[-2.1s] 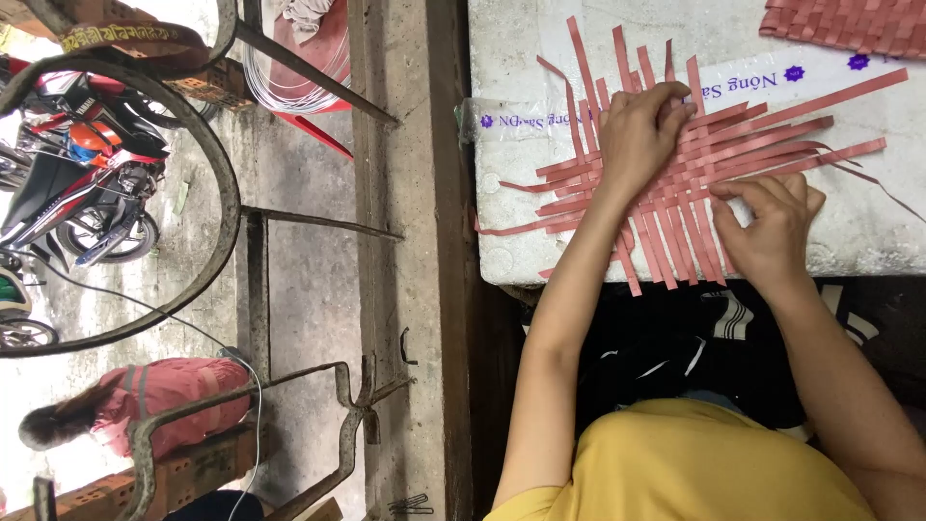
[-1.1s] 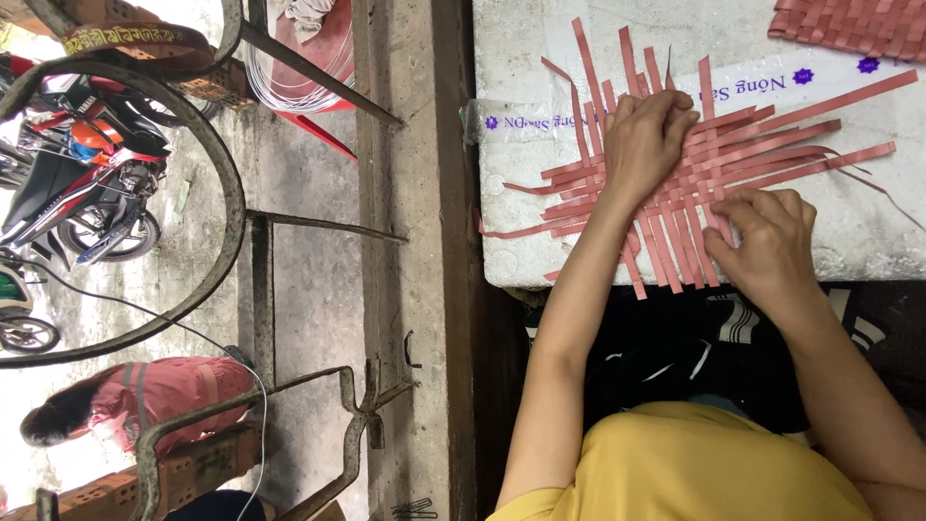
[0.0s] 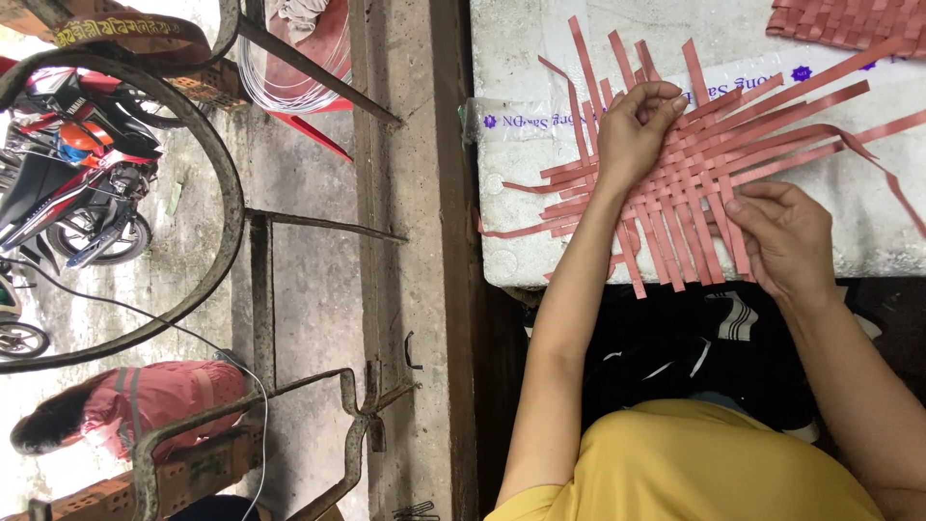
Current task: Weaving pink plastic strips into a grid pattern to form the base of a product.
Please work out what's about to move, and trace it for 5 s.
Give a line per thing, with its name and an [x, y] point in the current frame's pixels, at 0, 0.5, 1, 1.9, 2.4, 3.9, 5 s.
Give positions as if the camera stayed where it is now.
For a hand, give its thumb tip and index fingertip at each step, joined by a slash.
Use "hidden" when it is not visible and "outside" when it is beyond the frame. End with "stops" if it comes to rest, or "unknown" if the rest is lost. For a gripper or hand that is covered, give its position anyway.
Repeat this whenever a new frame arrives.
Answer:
left hand: [682, 102]/[677, 95] [681, 103]/[686, 95] [682, 107]/[688, 100] [705, 103]/[692, 105] [698, 96]/[705, 106] [693, 112]/[689, 103] [684, 105]/[659, 62]
right hand: [729, 203]/[743, 192] [696, 189]/[704, 196] [697, 192]/[760, 214] [687, 201]/[703, 185] [683, 196]/[703, 204] [699, 194]/[696, 190] [717, 180]/[697, 123]

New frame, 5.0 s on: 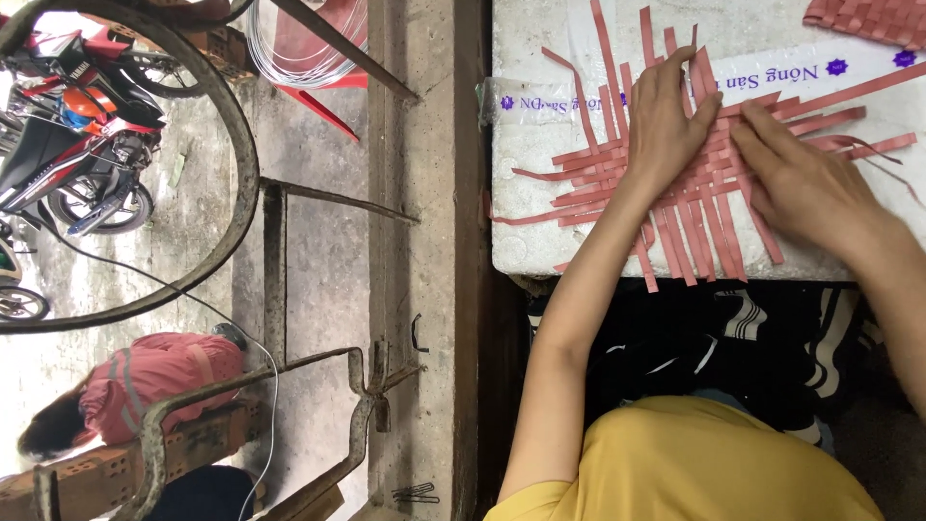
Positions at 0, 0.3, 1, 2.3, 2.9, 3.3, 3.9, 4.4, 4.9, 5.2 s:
left hand: [715, 97]/[691, 50] [642, 126]/[640, 90] [609, 232]/[591, 155] [619, 224]/[600, 194] [614, 221]/[594, 187] [617, 226]/[609, 187] [613, 227]/[609, 177] [617, 228]/[594, 194] [613, 222]/[592, 201] [612, 218]/[592, 202]
right hand: [745, 177]/[728, 116] [754, 187]/[731, 125] [754, 187]/[718, 122] [751, 187]/[720, 121] [752, 187]/[719, 116] [752, 188]/[719, 119] [745, 190]/[721, 117] [753, 190]/[745, 152] [750, 193]/[746, 174] [745, 190]/[748, 174]

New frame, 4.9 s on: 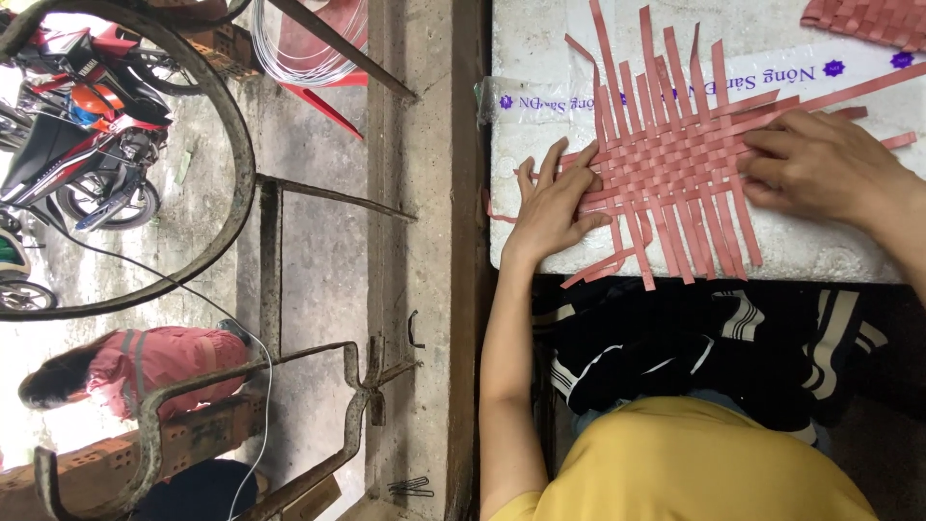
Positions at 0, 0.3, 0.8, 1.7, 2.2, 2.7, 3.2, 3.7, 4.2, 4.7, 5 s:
left hand: [611, 219]/[591, 198] [610, 215]/[591, 199] [612, 208]/[590, 197] [643, 202]/[599, 177] [681, 147]/[679, 128] [725, 85]/[713, 60] [730, 80]/[705, 61] [706, 77]/[703, 51] [699, 77]/[700, 52] [694, 76]/[695, 59] [726, 86]/[705, 62]
right hand: [750, 192]/[746, 173] [745, 188]/[748, 173] [742, 184]/[743, 164] [720, 191]/[748, 172] [748, 197]/[736, 165] [750, 196]/[737, 167] [747, 193]/[732, 166] [742, 193]/[726, 167] [740, 198]/[727, 169] [740, 201]/[737, 196] [740, 202]/[737, 198]

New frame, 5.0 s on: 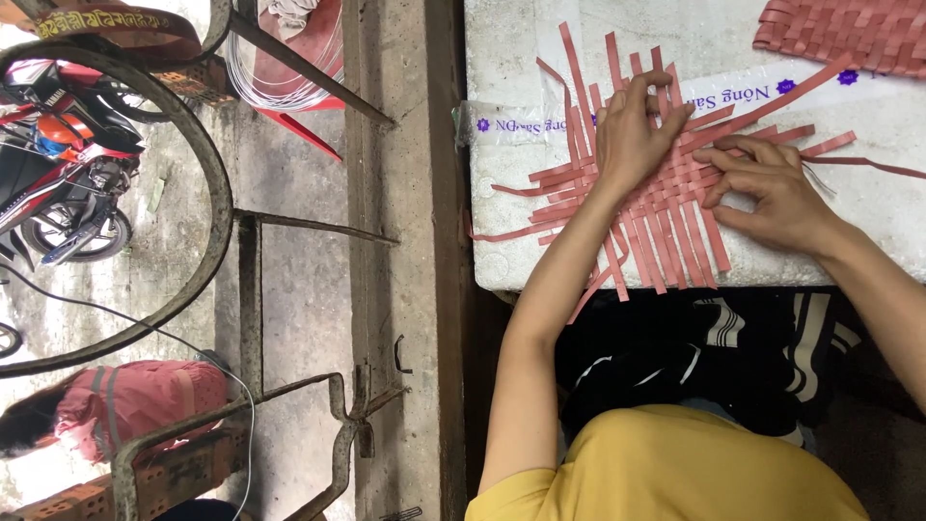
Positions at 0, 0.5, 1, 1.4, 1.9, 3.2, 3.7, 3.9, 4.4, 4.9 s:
partly woven pink plastic strip grid: [647, 172] [644, 174] [641, 174] [642, 175] [638, 176] [626, 185] [631, 183] [633, 182] [636, 185] [646, 192]
left hand: [689, 107]/[669, 84] [671, 109]/[666, 100] [671, 109]/[669, 106] [660, 115]/[671, 112] [674, 109]/[675, 107] [572, 246]/[557, 198] [580, 243]/[564, 197] [584, 243]/[568, 198] [588, 248]/[575, 198] [598, 247]/[579, 205]
right hand: [711, 215]/[707, 212] [698, 208]/[699, 195] [705, 186]/[708, 214] [699, 194]/[692, 212] [696, 200]/[693, 215] [696, 218]/[691, 151] [703, 205]/[689, 152] [701, 205]/[688, 156] [707, 208]/[683, 136] [713, 216]/[695, 146]

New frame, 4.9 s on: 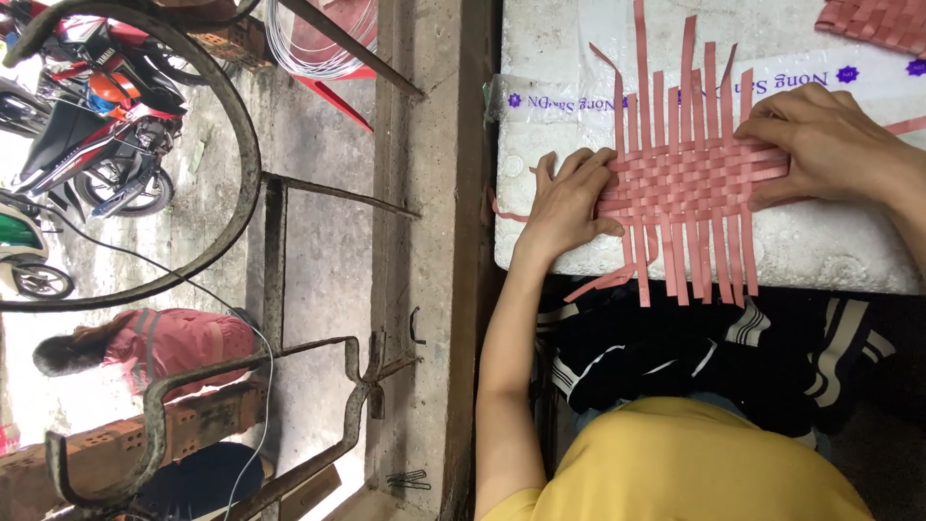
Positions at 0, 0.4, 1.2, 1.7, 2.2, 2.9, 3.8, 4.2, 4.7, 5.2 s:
left hand: [624, 234]/[608, 189] [623, 240]/[607, 191] [622, 229]/[603, 198] [617, 207]/[608, 197] [667, 169]/[667, 136] [680, 174]/[665, 144] [720, 178]/[701, 124] [720, 173]/[711, 126] [717, 174]/[711, 134] [740, 184]/[714, 133]
right hand: [751, 209]/[739, 133] [755, 207]/[740, 132] [762, 221]/[758, 196] [733, 228]/[754, 192] [732, 226]/[746, 141] [733, 222]/[741, 131] [731, 217]/[741, 133] [733, 220]/[742, 132] [734, 217]/[740, 136] [760, 217]/[748, 140]

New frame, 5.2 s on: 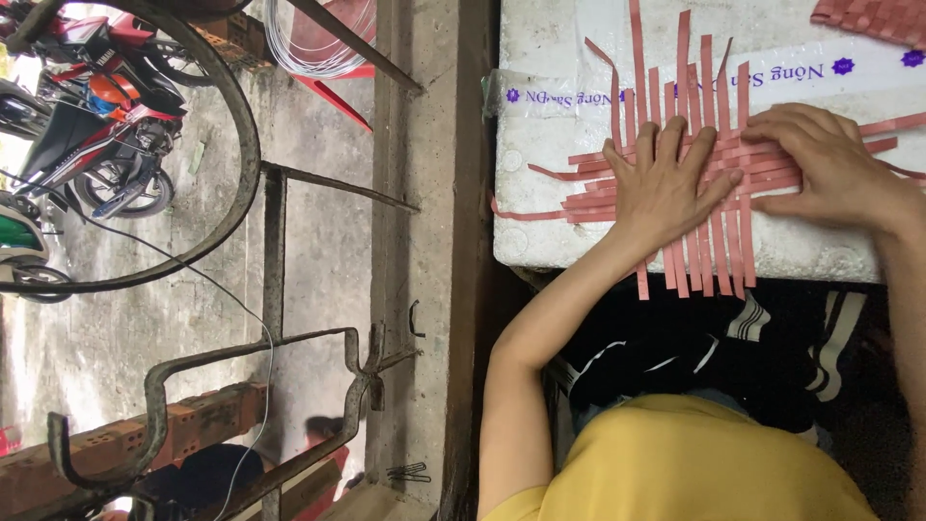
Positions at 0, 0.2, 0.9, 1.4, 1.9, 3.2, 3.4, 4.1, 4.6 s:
left hand: [736, 179]/[711, 128] [742, 181]/[713, 129] [752, 201]/[711, 129] [752, 200]/[711, 128] [751, 203]/[714, 128] [758, 211]/[736, 119] [760, 210]/[735, 118] [755, 202]/[734, 120] [754, 203]/[733, 121]
right hand: [756, 212]/[744, 136] [738, 211]/[738, 140] [751, 221]/[741, 139] [756, 113]/[765, 116] [756, 112]/[740, 118] [773, 197]/[762, 177] [774, 206]/[759, 182] [770, 108]/[759, 92] [753, 112]/[752, 68]

